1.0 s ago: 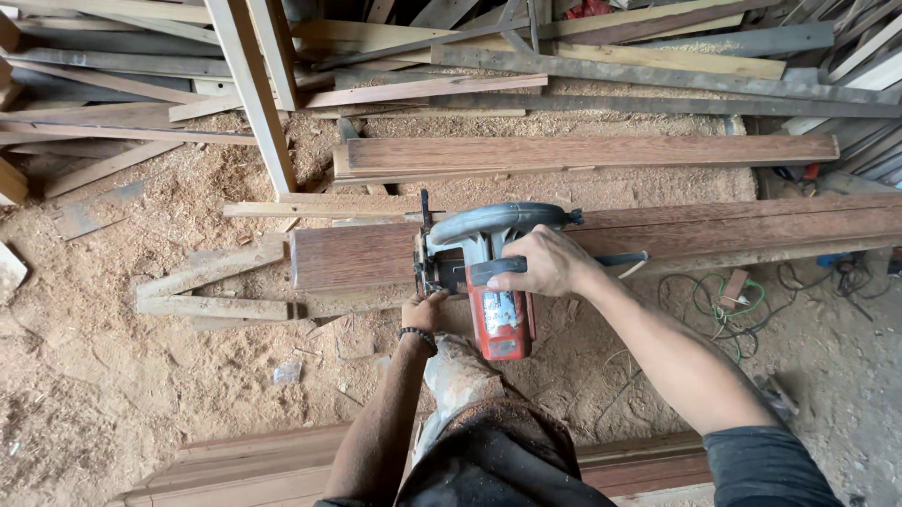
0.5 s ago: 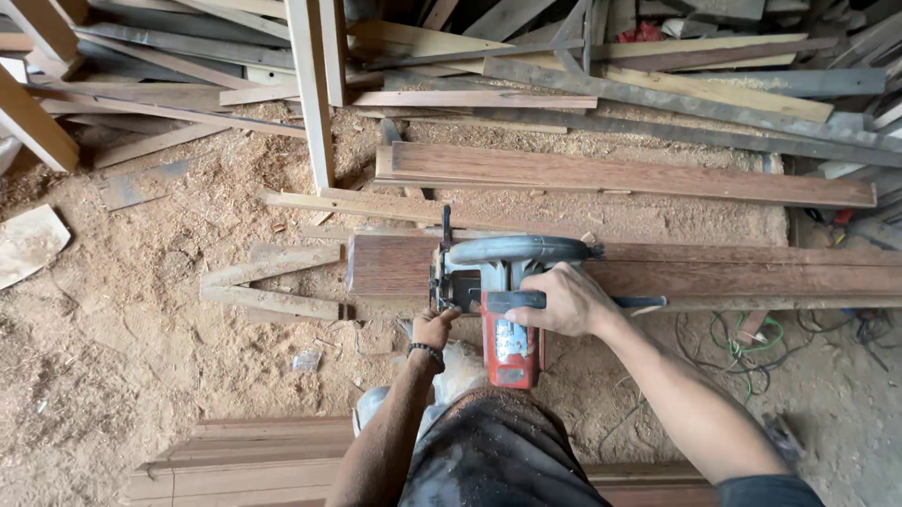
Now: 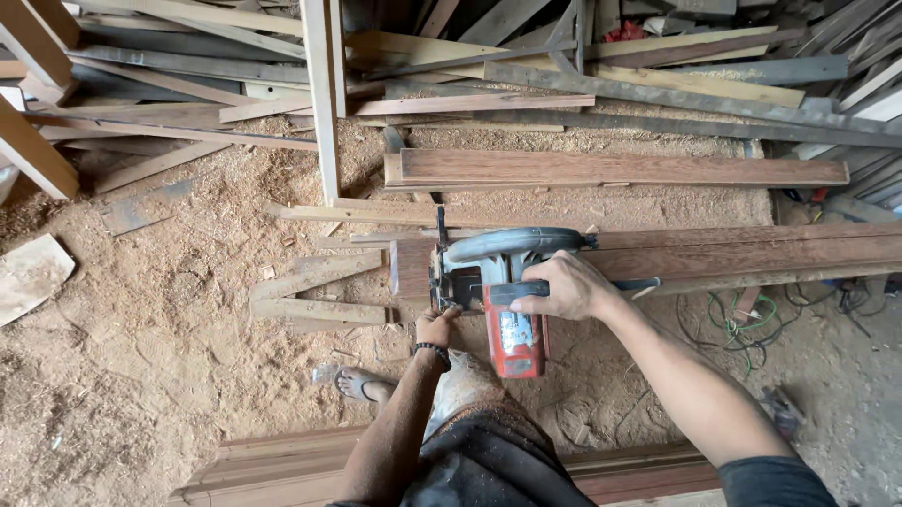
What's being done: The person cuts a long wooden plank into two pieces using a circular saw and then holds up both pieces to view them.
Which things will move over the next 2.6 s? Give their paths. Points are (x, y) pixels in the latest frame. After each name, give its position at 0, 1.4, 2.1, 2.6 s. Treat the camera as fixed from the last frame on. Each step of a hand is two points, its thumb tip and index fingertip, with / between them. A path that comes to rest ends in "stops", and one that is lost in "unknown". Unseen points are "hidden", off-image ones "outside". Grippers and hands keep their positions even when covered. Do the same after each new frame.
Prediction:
red and grey circular saw: (507, 286) (412, 289) (464, 306) (698, 364)
left hand: (465, 311)/(456, 313) (382, 313)/(371, 325) (407, 315)/(395, 316) (629, 334)/(609, 333)
right hand: (513, 310)/(536, 305) (391, 320)/(418, 306) (484, 360)/(495, 342) (746, 416)/(754, 406)

